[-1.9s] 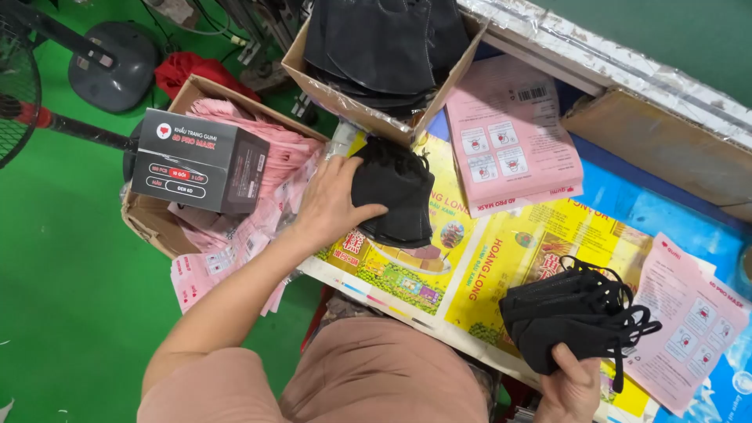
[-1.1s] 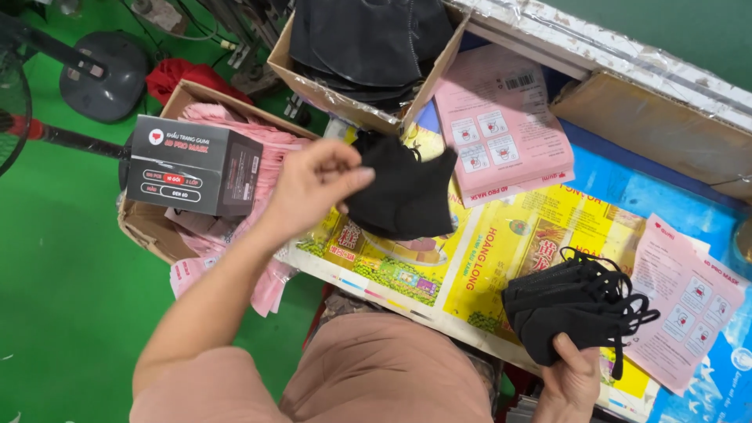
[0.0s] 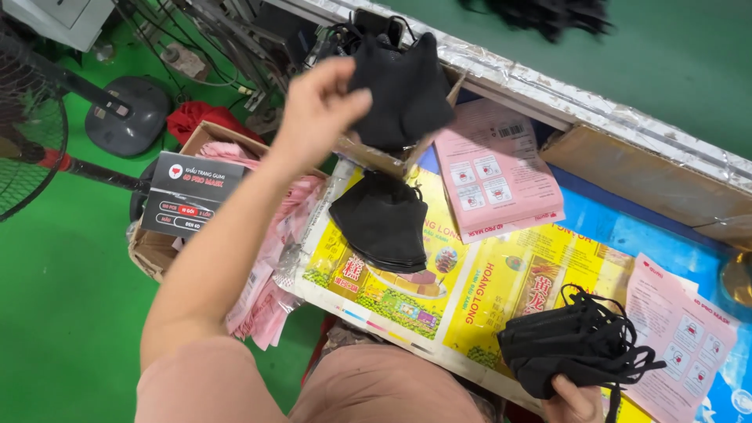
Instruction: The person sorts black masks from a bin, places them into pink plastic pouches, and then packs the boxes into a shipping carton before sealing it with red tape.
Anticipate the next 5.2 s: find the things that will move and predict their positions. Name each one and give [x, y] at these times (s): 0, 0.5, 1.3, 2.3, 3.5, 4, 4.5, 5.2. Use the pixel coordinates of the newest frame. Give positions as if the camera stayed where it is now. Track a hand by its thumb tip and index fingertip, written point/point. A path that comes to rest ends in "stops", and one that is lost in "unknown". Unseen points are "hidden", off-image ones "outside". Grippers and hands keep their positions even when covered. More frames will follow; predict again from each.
bunch of black masks: [570, 347] [565, 350] [625, 368] [507, 362] [504, 403] [565, 305] [557, 293] [565, 317]
black face mask: [399, 92] [379, 90] stops
black face mask: [381, 219] [393, 221] [392, 195] hidden hidden hidden hidden hidden
pink plastic pouch: [498, 170] [498, 170] [498, 170] [498, 170] [498, 170] [496, 171] [491, 177] [566, 241]
left hand: [369, 102]/[364, 74] [386, 237]/[368, 201] [365, 184]/[358, 180] [489, 344]/[501, 326] [485, 381]/[524, 372] [513, 226]/[520, 220] [510, 221]/[509, 219] [530, 283]/[534, 279]
right hand: [558, 381]/[562, 336] [548, 380]/[552, 346] [606, 395]/[606, 364] [523, 354]/[536, 329] [515, 381]/[528, 346] [547, 308]/[544, 293] [530, 300]/[539, 284] [550, 332]/[544, 307]

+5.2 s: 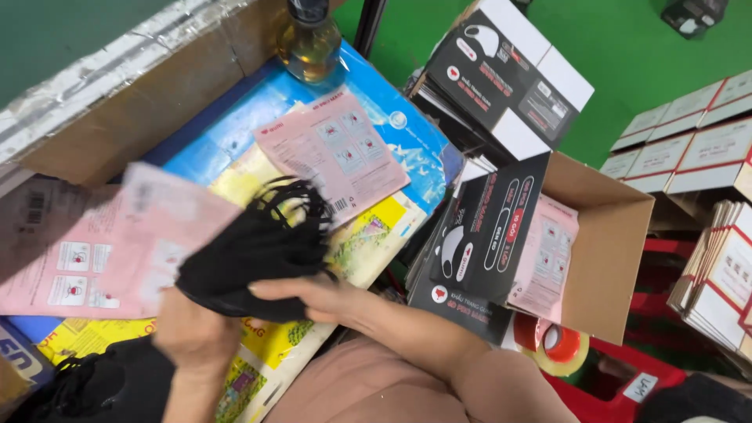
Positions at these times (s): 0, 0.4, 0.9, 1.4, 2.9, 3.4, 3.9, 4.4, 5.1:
bunch of black masks: [256, 261] [298, 276] [345, 289] hidden hidden hidden hidden hidden hidden
pink plastic pouch: [170, 229] [164, 267] [228, 274] [330, 338] [235, 281] [342, 160] [259, 188] [283, 172] [283, 172]
bunch of black masks: hidden hidden hidden hidden outside outside outside [227, 341] [251, 337]
left hand: [210, 280]/[203, 278] [206, 275]/[199, 275] [291, 318]/[275, 303] [324, 370]/[280, 304] [187, 271]/[195, 258] outside [130, 253]/[121, 184] [257, 361]/[188, 296] [276, 354]/[263, 314]
right hand: [261, 288]/[243, 274] [286, 295]/[280, 277] [325, 282]/[322, 274] [345, 321]/[338, 310] unknown

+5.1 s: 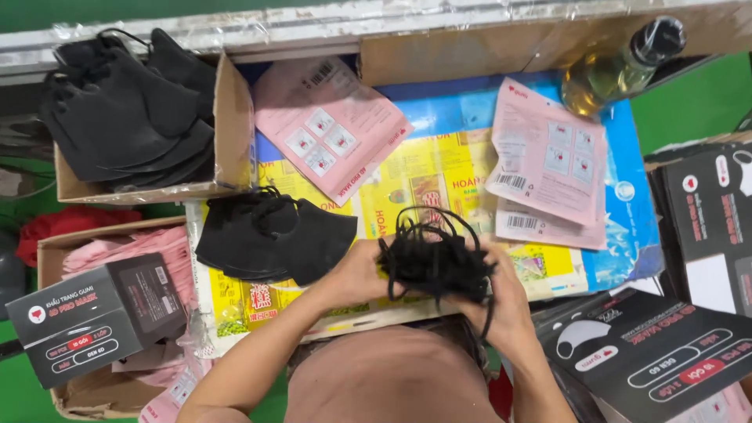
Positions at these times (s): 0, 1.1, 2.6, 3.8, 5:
bunch of black masks: [435, 261] [440, 281] [440, 217] hidden hidden
pink plastic pouch: [329, 127] [329, 127] [381, 167] [483, 317] [487, 290]
left hand: [415, 289]/[419, 253] [422, 273]/[434, 241] [382, 186]/[379, 186] [470, 304]/[458, 296] [471, 257]/[463, 251]
right hand: [444, 290]/[465, 245] [449, 274]/[459, 244] [429, 228]/[432, 208] [511, 307]/[527, 280] [538, 324]/[537, 312]

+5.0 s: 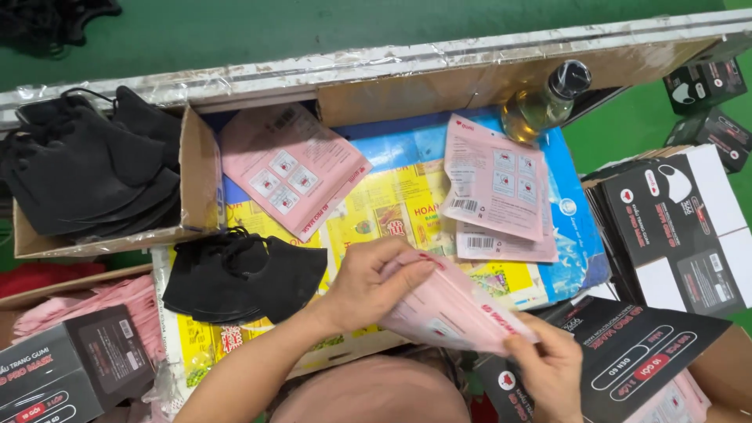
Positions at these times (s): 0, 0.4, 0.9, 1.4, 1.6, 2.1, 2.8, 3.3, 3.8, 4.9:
pink plastic pouch: [505, 247] [505, 247] [505, 247] [478, 266] [498, 274] [484, 361] hidden hidden hidden hidden
pink plastic pouch: [496, 179] [496, 179] [496, 179] [498, 221] [498, 237] [505, 311] hidden hidden hidden hidden
pink plastic pouch: [452, 305] [458, 224] [508, 171] [521, 181] [508, 205] [540, 281] [685, 365] [644, 367] [649, 332] hidden
black printed mask box: [646, 367] [646, 367] [646, 367] [646, 367] [646, 367] [646, 367] [646, 367] [646, 367] [633, 350] [632, 342]
left hand: [434, 276]/[427, 271] [370, 199]/[375, 190] [384, 231]/[377, 219] [463, 224]/[451, 169] [435, 271]/[428, 161] [501, 324]/[516, 243] [621, 355]/[596, 318] outside [602, 364]/[619, 358] [599, 374]/[621, 357]
right hand: [507, 334]/[504, 322] [476, 252]/[523, 200] [529, 193]/[571, 181] [496, 251]/[557, 209] [478, 288]/[499, 252] [533, 341]/[566, 307] [651, 405]/[721, 358] [587, 384]/[620, 313] [646, 366]/[650, 329] [635, 348]/[661, 330]

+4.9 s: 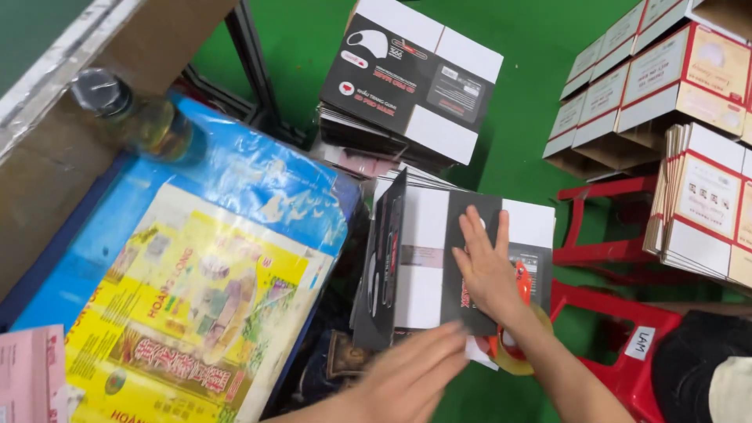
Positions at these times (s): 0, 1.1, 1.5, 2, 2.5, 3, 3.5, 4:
black printed mask box: [444, 261] [466, 286] [457, 294] [445, 285] [445, 285] [446, 294] [454, 260] [438, 250]
red tape dispenser: [517, 335] [632, 365] [506, 326] [503, 317] [512, 334] [498, 313] [572, 407] [554, 359]
left hand: [427, 335]/[433, 304] [466, 240]/[421, 227] [449, 227]/[422, 223] [453, 252]/[456, 262] [423, 192]/[417, 190] [419, 224]/[390, 204] [435, 213]/[403, 215] [399, 225]/[372, 217]
right hand: [458, 250]/[464, 216] [649, 398]/[664, 360] [537, 349]/[525, 325] [538, 354]/[524, 327] [540, 346]/[540, 311] [513, 307]/[516, 298] [584, 420]/[586, 384] [522, 354]/[549, 337]

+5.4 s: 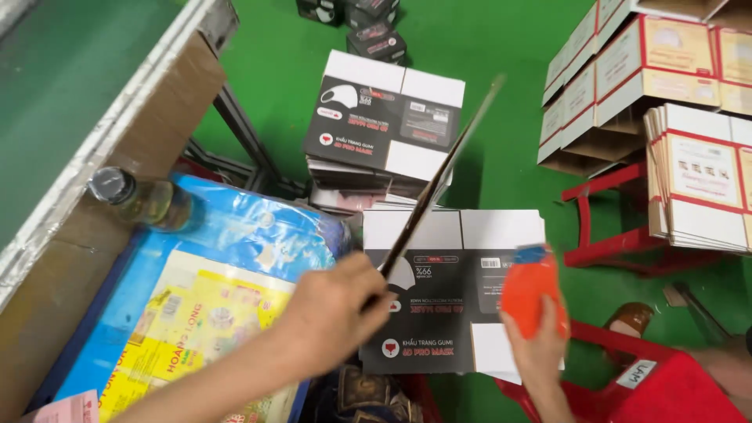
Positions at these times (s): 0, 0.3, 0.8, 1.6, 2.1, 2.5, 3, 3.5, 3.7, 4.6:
red tape dispenser: [532, 294] [505, 329] [516, 413] [516, 413] [516, 413] [516, 413] [533, 329] [508, 346] [511, 335] [520, 368]
black printed mask box: [437, 188] [426, 264] [461, 253] [444, 236] [464, 293] [445, 297] [446, 297] [449, 305] [449, 308] [445, 317]
left hand: [388, 297]/[376, 288] [419, 346]/[419, 323] [378, 282]/[370, 255] [377, 223]/[366, 204] [412, 292]/[381, 237] [410, 256]/[376, 246] [401, 242]/[372, 247] [408, 258]/[381, 260] [403, 260]/[379, 262] [371, 225]/[378, 233]
right hand: [509, 315]/[549, 295] [485, 284]/[500, 265] [552, 239]/[558, 187] [477, 253]/[513, 207] [584, 202]/[546, 194] [479, 300]/[472, 269] [524, 313]/[525, 305] [591, 319]/[565, 290] [583, 315]/[550, 295] [595, 348]/[573, 302]

